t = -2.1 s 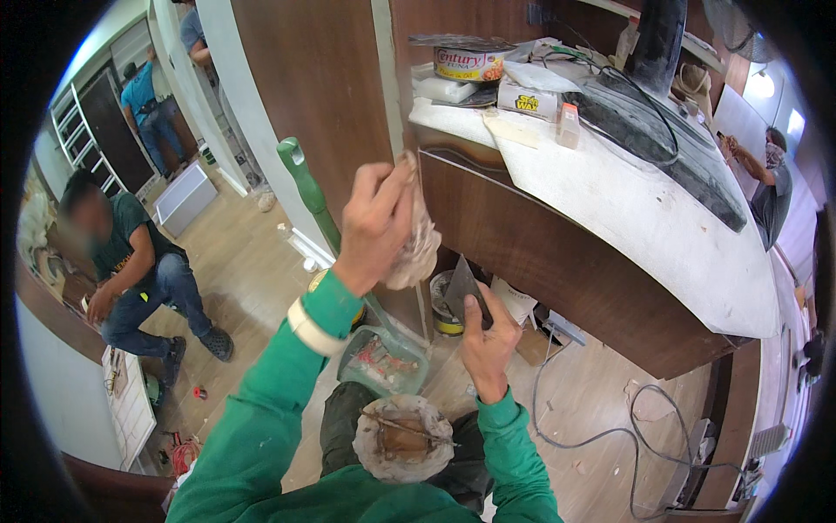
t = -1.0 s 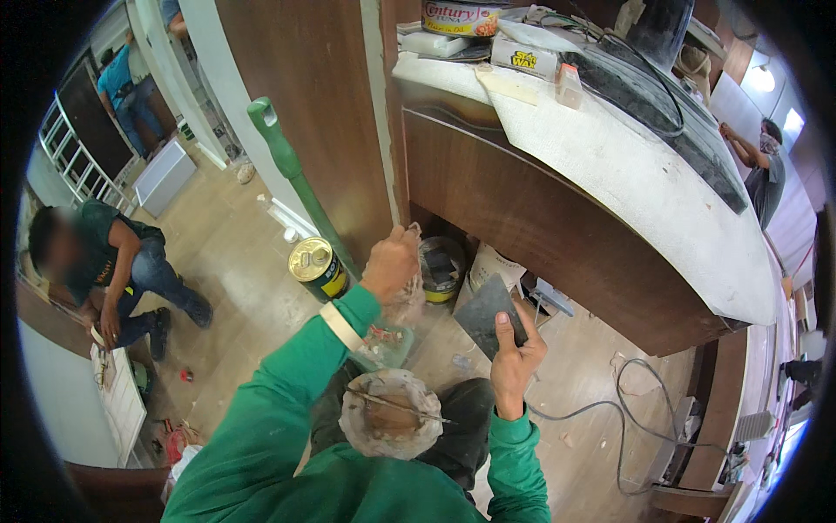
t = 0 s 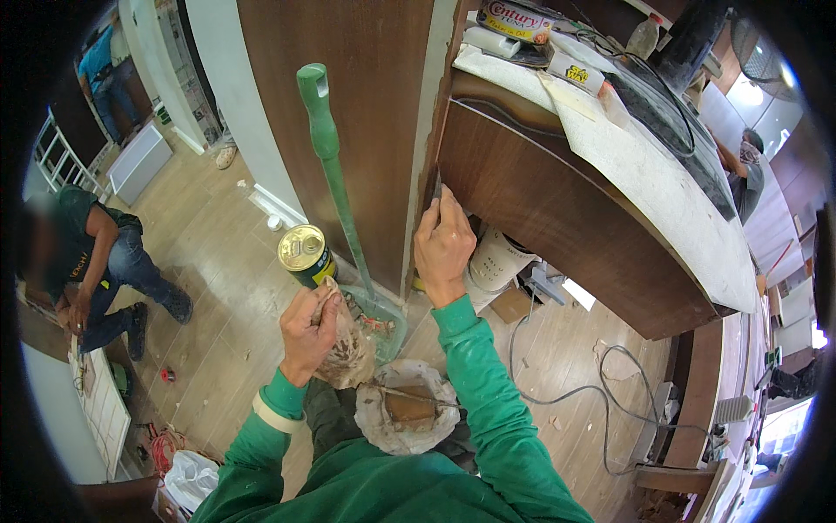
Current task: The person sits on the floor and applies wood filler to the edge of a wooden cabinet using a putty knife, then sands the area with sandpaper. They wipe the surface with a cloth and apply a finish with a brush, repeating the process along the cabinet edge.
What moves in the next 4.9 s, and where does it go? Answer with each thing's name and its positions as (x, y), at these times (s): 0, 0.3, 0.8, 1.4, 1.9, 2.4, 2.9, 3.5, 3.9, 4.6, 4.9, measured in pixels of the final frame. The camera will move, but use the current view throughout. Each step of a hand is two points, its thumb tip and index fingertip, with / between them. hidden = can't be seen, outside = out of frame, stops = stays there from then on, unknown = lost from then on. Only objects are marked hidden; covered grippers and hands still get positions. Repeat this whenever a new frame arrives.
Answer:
stained beige rag: (345, 348) (342, 348) (355, 343) (427, 255) (417, 258) (403, 299) (446, 230) (507, 277) (424, 225) (395, 289) (339, 334)
wide metal putty scraper: (438, 184) (440, 181) (439, 199) (493, 324) (485, 338) (481, 342) (476, 348) (474, 350) (483, 365) (492, 314) (433, 169)
left hand: (335, 298)/(330, 288) (330, 298)/(326, 289) (341, 293)/(337, 282) (426, 206)/(430, 186) (422, 207)/(425, 199) (413, 237)/(414, 230) (494, 207)/(494, 204) (517, 231)/(528, 222) (415, 157)/(412, 146) (387, 233)/(387, 222) (316, 273)/(310, 266)
right hand: (437, 202)/(446, 187) (439, 201)/(446, 183) (441, 216)/(446, 199) (497, 324)/(501, 312) (494, 334)/(497, 326) (490, 337)/(492, 329) (486, 346)/(488, 337) (485, 346)/(485, 336) (493, 361)/(494, 352) (510, 307)/(507, 296) (458, 158)/(449, 146)

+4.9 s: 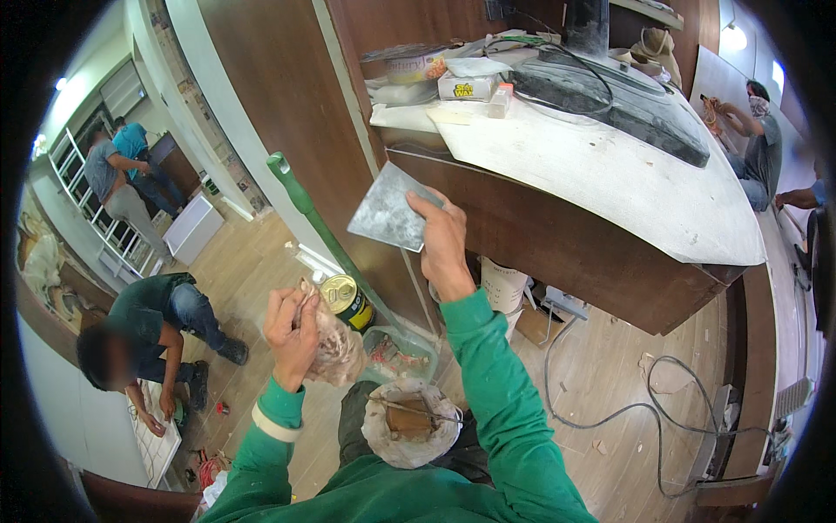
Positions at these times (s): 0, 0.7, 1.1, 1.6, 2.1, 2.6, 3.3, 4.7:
stained beige rag: (333, 346) (325, 360) (331, 337) (398, 246) (393, 305) (404, 315) (465, 344) outside
wide metal putty scraper: (395, 208) (374, 195) (413, 260) (499, 333) (517, 366) (515, 375) hidden hidden
left hand: (313, 299)/(307, 294) (305, 319)/(300, 313) (311, 293)/(309, 287) (396, 195)/(394, 192) (388, 259)/(390, 253) (413, 275)/(411, 263) (483, 263)/(475, 241) outside
right hand: (408, 194)/(407, 186) (397, 185)/(394, 176) (428, 248)/(428, 236) (512, 325)/(512, 316) (532, 359)/(535, 353) (530, 369)/(534, 362) (514, 306)/(482, 292) (517, 51)/(524, 38)

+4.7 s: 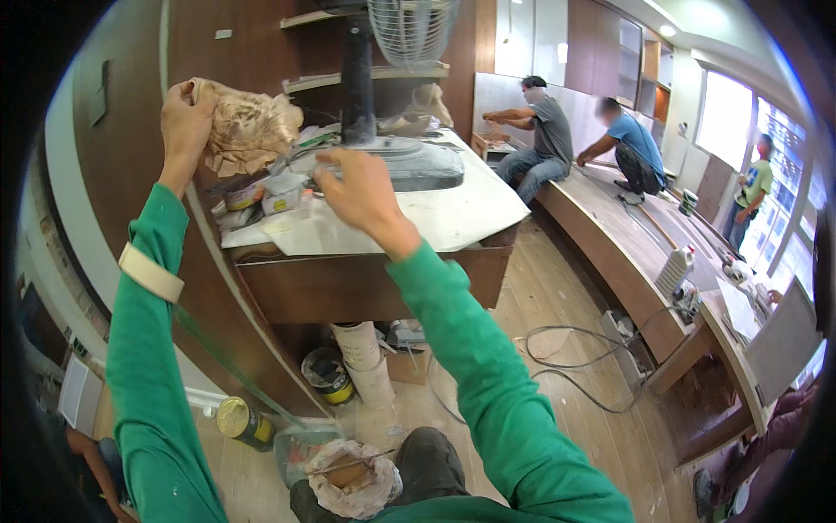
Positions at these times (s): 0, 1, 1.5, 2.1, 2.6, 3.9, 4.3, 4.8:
stained beige rag: (248, 128) (249, 184) hidden hidden hidden hidden hidden hidden
thin paintbrush: (353, 462) (353, 462) (346, 462) (390, 447) (444, 441) (357, 435) (357, 439) (332, 451)
stained white cloth: (355, 497) (355, 497) (355, 497) (372, 489) (370, 490) (350, 502) (329, 484) (330, 481)
small clear container of brown finish: (349, 473) (349, 473) (349, 473) (349, 473) (345, 467) (329, 477) (304, 462) (305, 457)
left hand: (206, 94)/(192, 85) (242, 139)/(235, 119) (286, 476)/(278, 471) (327, 476)/(315, 471) (326, 464)/(321, 465) (307, 462)/(331, 451) (284, 450)/(309, 437) (288, 441)/(320, 431)
right hand: (316, 171)/(319, 158) (386, 402)/(386, 386) (383, 459)/(380, 452) (402, 447)/(392, 441) (434, 440)/(429, 428) (371, 469)/(371, 447) (398, 441)/(389, 428) (363, 434)/(359, 435)

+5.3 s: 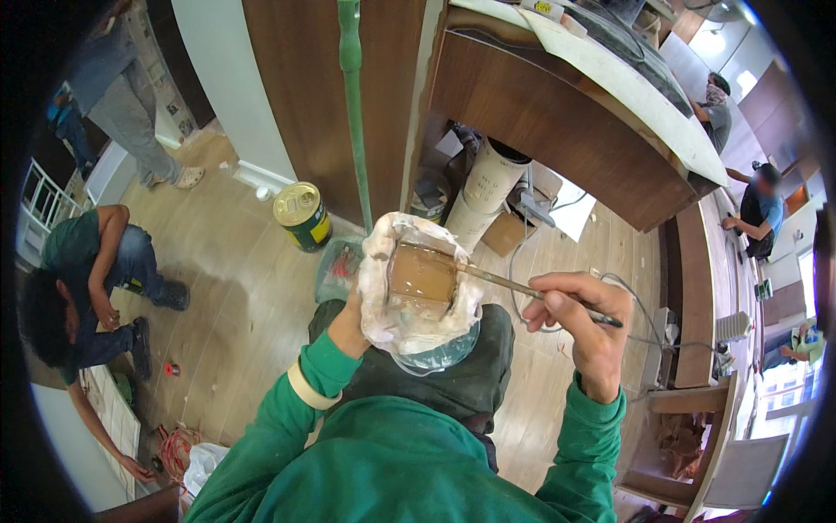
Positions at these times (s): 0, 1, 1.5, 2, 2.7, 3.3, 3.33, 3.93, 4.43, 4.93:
thin paintbrush: (520, 288) (504, 100) (490, 93) (489, 91) (490, 97) (491, 94) (492, 93) (485, 136) (481, 123) (472, 149)
stained white cloth: (415, 320) (325, 305) (344, 286) (345, 295) (344, 316) (358, 295) (357, 297) (346, 307) (346, 308) (344, 315)
small clear container of brown finish: (422, 277) (333, 230) (351, 211) (352, 223) (345, 249) (365, 220) (363, 223) (348, 243) (349, 242) (344, 250)
left hand: (377, 244)/(426, 247) (254, 244)/(315, 223) (274, 232)/(328, 215) (274, 241)/(329, 222) (279, 249)/(329, 236) (295, 233)/(341, 219) (294, 234)/(339, 221) (283, 244)/(330, 234) (284, 244)/(332, 233) (285, 250)/(329, 240)
right hand: (544, 297)/(527, 289) (515, 111)/(508, 97) (493, 100)/(491, 87) (491, 97)/(488, 83) (492, 101)/(488, 87) (494, 98)/(491, 84) (494, 99)/(492, 85) (481, 132)/(476, 121) (483, 125)/(479, 114) (471, 151)/(468, 141)

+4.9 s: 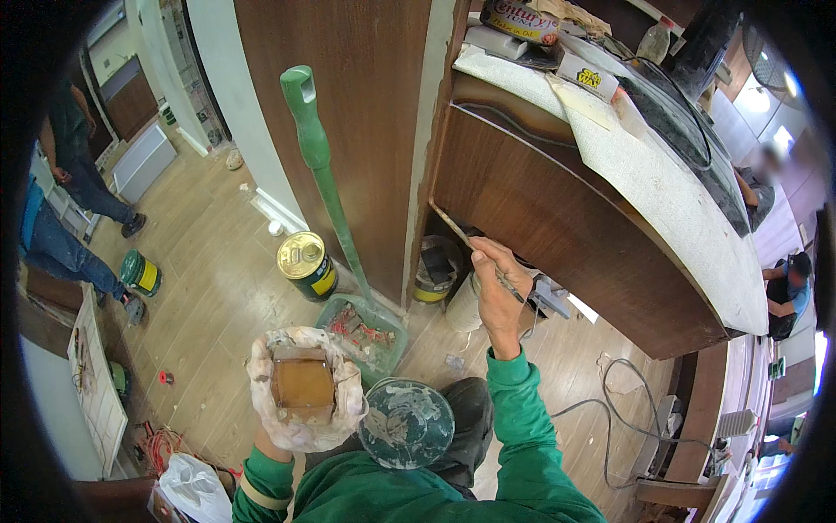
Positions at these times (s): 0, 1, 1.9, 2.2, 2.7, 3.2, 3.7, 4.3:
thin paintbrush: (478, 252) (526, 345) (464, 371) (469, 373) (454, 367) (497, 241) (480, 235) (480, 235)
stained white cloth: (306, 426) (357, 422) (407, 416) (408, 410) (401, 409) (380, 421) hidden hidden
small clear container of brown finish: (302, 382) (355, 376) (441, 404) (444, 401) (431, 399) (382, 381) hidden hidden
left hand: (261, 342)/(306, 338) (313, 350)/(369, 337) (396, 345)/(441, 348) (409, 348)/(445, 351) (409, 364)/(431, 341) (342, 351)/(380, 341) unknown
right hand: (476, 254)/(474, 241) (561, 352)/(525, 331) (443, 438)/(457, 375) (446, 431)/(463, 373) (424, 428)/(447, 369) (498, 243)/(492, 224) (480, 235)/(475, 217) (483, 235)/(477, 217)

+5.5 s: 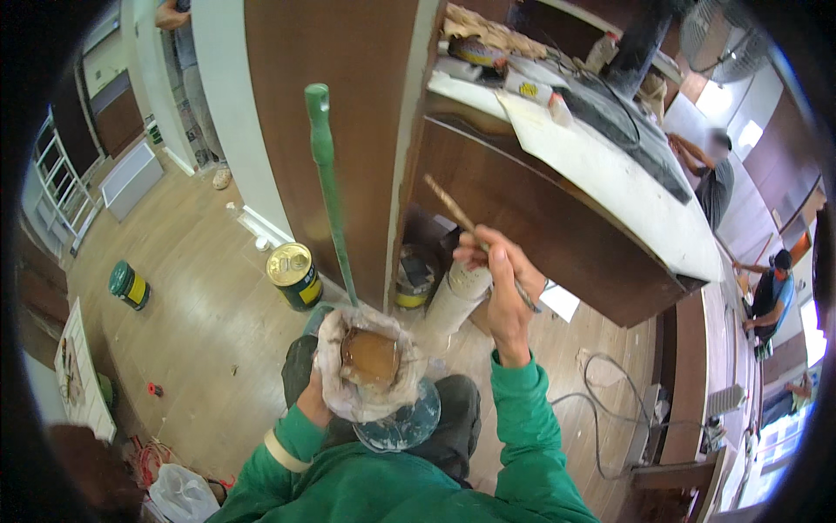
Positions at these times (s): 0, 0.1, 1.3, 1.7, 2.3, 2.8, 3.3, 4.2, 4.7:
thin paintbrush: (481, 242) (496, 298) (501, 387) (552, 402) (545, 386) (538, 378) (537, 376) (531, 371) (531, 370)
stained white cloth: (368, 395) (378, 383) (428, 408) (430, 391) (362, 307) (373, 193) (375, 167) (381, 178) (379, 202)
small clear container of brown finish: (370, 356) (386, 345) (459, 392) (495, 400) (503, 402) (498, 396) (500, 394) (494, 386) (495, 387)
left hand: (341, 321)/(378, 318) (353, 315)/(382, 307) (475, 362)/(493, 353) (443, 357)/(465, 365) (354, 278)/(370, 274) (390, 156)/(384, 154) (400, 124)/(375, 130) (400, 151)/(375, 160) (392, 185)/(373, 200)
right hand: (491, 248)/(478, 230) (514, 302)/(494, 288) (491, 380)/(497, 374) (536, 392)/(535, 381) (533, 388)/(535, 380) (527, 381)/(528, 375) (527, 380)/(527, 374) (519, 372)/(521, 366) (520, 373)/(522, 366)

